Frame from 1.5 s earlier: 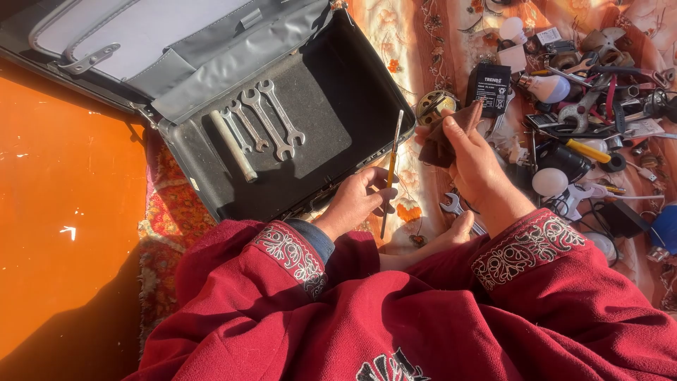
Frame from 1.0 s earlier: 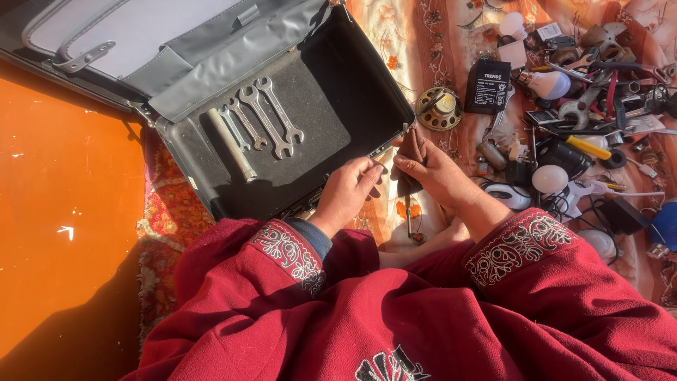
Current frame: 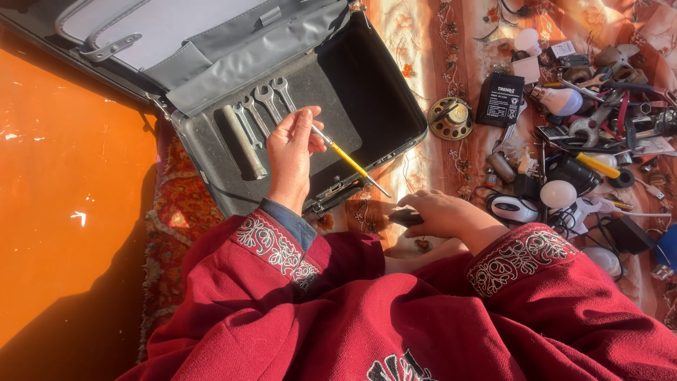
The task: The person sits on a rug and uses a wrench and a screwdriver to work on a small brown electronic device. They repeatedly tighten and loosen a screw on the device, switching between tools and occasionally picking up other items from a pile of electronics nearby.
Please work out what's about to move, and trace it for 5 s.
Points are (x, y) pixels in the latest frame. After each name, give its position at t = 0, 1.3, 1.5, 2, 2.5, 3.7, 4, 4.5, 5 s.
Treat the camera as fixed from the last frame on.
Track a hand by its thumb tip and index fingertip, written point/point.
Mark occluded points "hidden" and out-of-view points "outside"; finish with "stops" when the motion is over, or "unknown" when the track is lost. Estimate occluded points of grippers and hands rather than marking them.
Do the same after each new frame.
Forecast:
yellow-handled screwdriver: (349, 161) (313, 111) (309, 108) (304, 110) stops
folded brown cloth: (406, 217) (409, 239) (409, 239) (409, 239) (409, 239) (409, 239) (409, 239) (398, 240) (400, 210)
large silver open-ended wrench: (475, 225) (475, 225) (475, 225) (475, 225) (475, 225) (440, 168) (420, 173) (401, 179) (408, 170)
left hand: (307, 111)/(319, 110) (331, 125)/(331, 129) (331, 123)/(333, 130) (327, 113)/(319, 110) (343, 123)/(347, 118) (428, 200)/(414, 177) (401, 206)/(412, 203) (391, 217)/(398, 214) (392, 211)/(395, 209)
right hand: (405, 237)/(400, 207) (328, 126)/(331, 139) (326, 124)/(326, 133) (348, 129)/(348, 120) (467, 213)/(471, 210) (486, 139)/(491, 135) (468, 149)/(464, 151) (402, 240)/(403, 230) (394, 207)/(412, 197)

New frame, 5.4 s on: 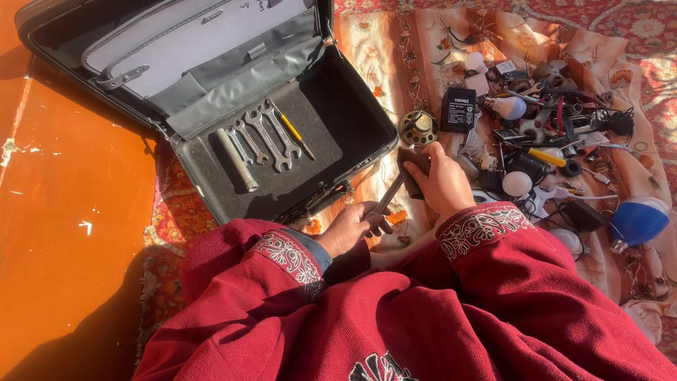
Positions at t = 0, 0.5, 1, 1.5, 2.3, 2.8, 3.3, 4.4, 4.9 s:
folded brown cloth: (413, 171) (435, 153) (388, 186) (451, 144) (390, 182) (402, 164) (417, 159) (378, 197) (413, 157)
large silver open-ended wrench: (391, 193) (380, 175) (389, 180) (399, 187) (366, 174) (390, 191) (373, 181) (373, 178) (392, 191)
left hand: (384, 218)/(392, 215) (372, 203)/(381, 201) (378, 207)/(386, 206) (377, 212)/(387, 207) (369, 198)/(369, 199) (383, 219)/(389, 212) (376, 208)/(378, 201) (375, 211)/(375, 203) (386, 223)/(392, 215)
right hand: (406, 165)/(423, 159) (429, 148)/(449, 144) (384, 181)/(385, 163) (448, 137)/(458, 126) (386, 177)/(383, 156) (397, 165)/(398, 145) (410, 160)/(422, 139) (379, 201)/(373, 174) (408, 159)/(416, 141)

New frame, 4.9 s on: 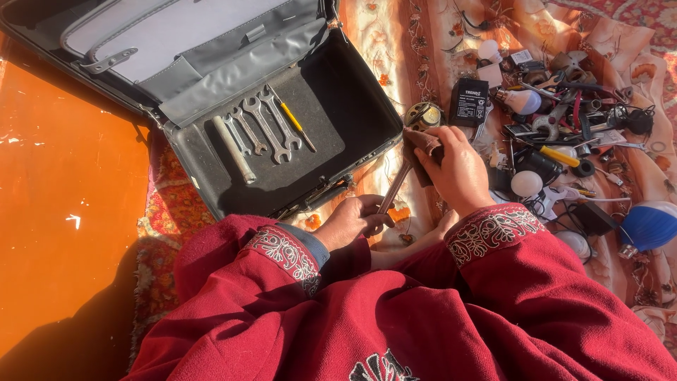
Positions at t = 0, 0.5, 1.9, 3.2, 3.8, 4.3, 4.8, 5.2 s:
folded brown cloth: (422, 152) (397, 174) (384, 208) (399, 199) (381, 199) (383, 210) (382, 212) (396, 179)
large silver open-ended wrench: (397, 185) (382, 190) (365, 186) (364, 180) (385, 208) (365, 186) (362, 185) (343, 196)
left hand: (390, 220)/(396, 212) (394, 216)/(392, 210) (329, 151)/(336, 162) (315, 148)/(323, 157) (356, 168)/(362, 178) (321, 147)/(330, 156) (348, 166)/(346, 154) (348, 170)/(353, 175)
right hand: (416, 153)/(426, 135) (384, 168)/(385, 162) (376, 204)/(400, 220) (395, 200)/(400, 185) (375, 199)/(382, 184) (376, 206)/(370, 192) (380, 211)/(371, 194) (391, 177)/(389, 159)

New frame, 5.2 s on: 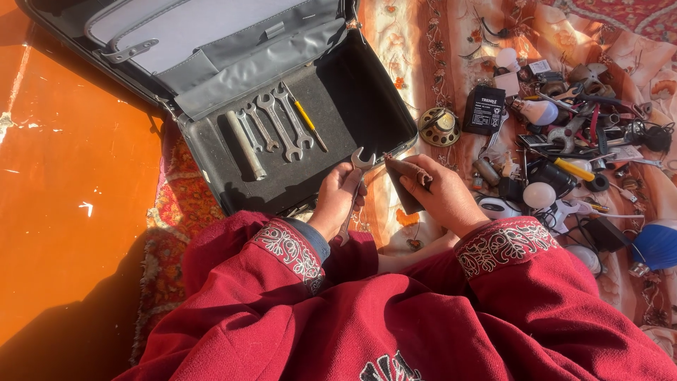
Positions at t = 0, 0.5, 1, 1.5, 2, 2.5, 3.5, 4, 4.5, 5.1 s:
folded brown cloth: (407, 183) (403, 186) (409, 180) (419, 176) (388, 204) (439, 163) (375, 253) (403, 177) (376, 236) (415, 175)
large silver open-ended wrench: (352, 198) (377, 208) (371, 207) (369, 211) (364, 220) (367, 209) (353, 186) (386, 218) (365, 195) (365, 202)
left hand: (358, 171)/(363, 177) (384, 206)/(395, 194) (376, 194)/(387, 184) (379, 200)/(370, 174) (385, 205)/(385, 193) (377, 197)/(380, 181) (341, 156)/(346, 162) (372, 178)/(396, 186) (347, 160)/(361, 167) (367, 176)/(384, 178)
right hand: (402, 181)/(401, 163) (400, 188)/(409, 175) (406, 179)/(409, 154) (416, 175)/(421, 156) (388, 204)/(384, 185) (435, 167)/(447, 155) (382, 253)/(364, 248) (405, 186)/(397, 166) (383, 242)/(365, 233) (408, 174)/(412, 151)

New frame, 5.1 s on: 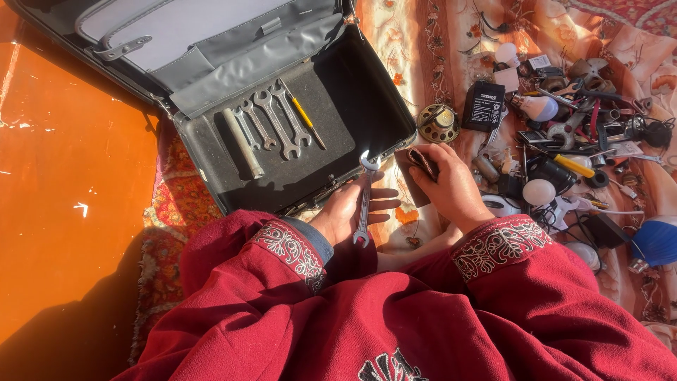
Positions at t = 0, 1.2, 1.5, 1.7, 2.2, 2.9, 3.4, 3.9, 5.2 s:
folded brown cloth: (416, 173) (396, 227) (430, 203) stops
large silver open-ended wrench: (365, 200) (347, 177) (341, 170) (316, 159) (236, 144) (230, 142) (227, 140) (231, 146) (231, 146)
small silver open-ended wrench: (493, 133) (493, 133) hidden hidden hidden hidden hidden hidden (522, 118)
left hand: (367, 174)/(384, 175) (343, 155)/(344, 151) (340, 156)/(335, 141) (314, 153)/(305, 134) (232, 134)/(237, 136) (236, 133)/(229, 145) (244, 135)/(238, 148) (253, 130)/(260, 126) (391, 175)/(398, 179)
right hand: (409, 171)/(413, 147) (405, 232)/(398, 224) (365, 199)/(362, 194) (337, 191)/(337, 189) (244, 164)/(248, 160) (245, 165)/(250, 166) (237, 168)/(251, 170) (313, 189)/(310, 183) (518, 119)/(523, 134)

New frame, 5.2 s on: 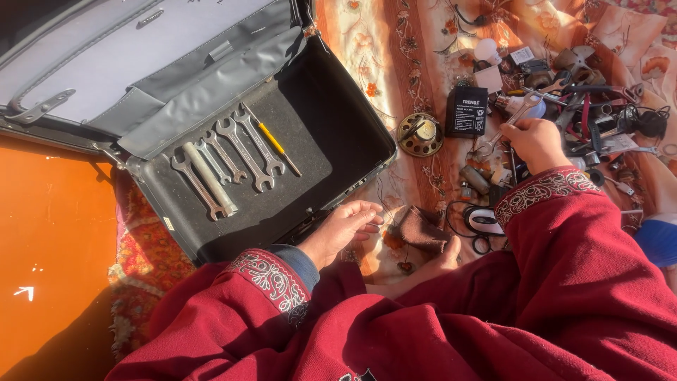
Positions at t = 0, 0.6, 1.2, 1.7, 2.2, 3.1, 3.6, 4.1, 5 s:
folded brown cloth: (419, 230) (419, 230) (405, 213) (375, 273) (396, 231) (369, 260) (400, 228) (391, 233) (425, 208)
small silver open-ended wrench: (508, 124) (374, 218) (352, 229) (368, 237) (378, 247) (368, 236) (380, 251) (352, 224) (374, 241)
left hand: (373, 211)/(381, 212) (377, 246)/(383, 241) (357, 259)/(359, 248) (362, 267)/(367, 258) (376, 279)/(378, 264) (365, 266)/(369, 254) (377, 282)/(379, 268) (361, 253)/(360, 240) (368, 272)/(374, 259)
right hand: (503, 127)/(510, 142) (391, 192)/(389, 198) (409, 215)/(421, 194) (370, 280)/(387, 240) (388, 229)/(410, 203) (371, 266)/(383, 235) (393, 228)/(417, 197) (389, 240)/(408, 199) (419, 207)/(444, 180)

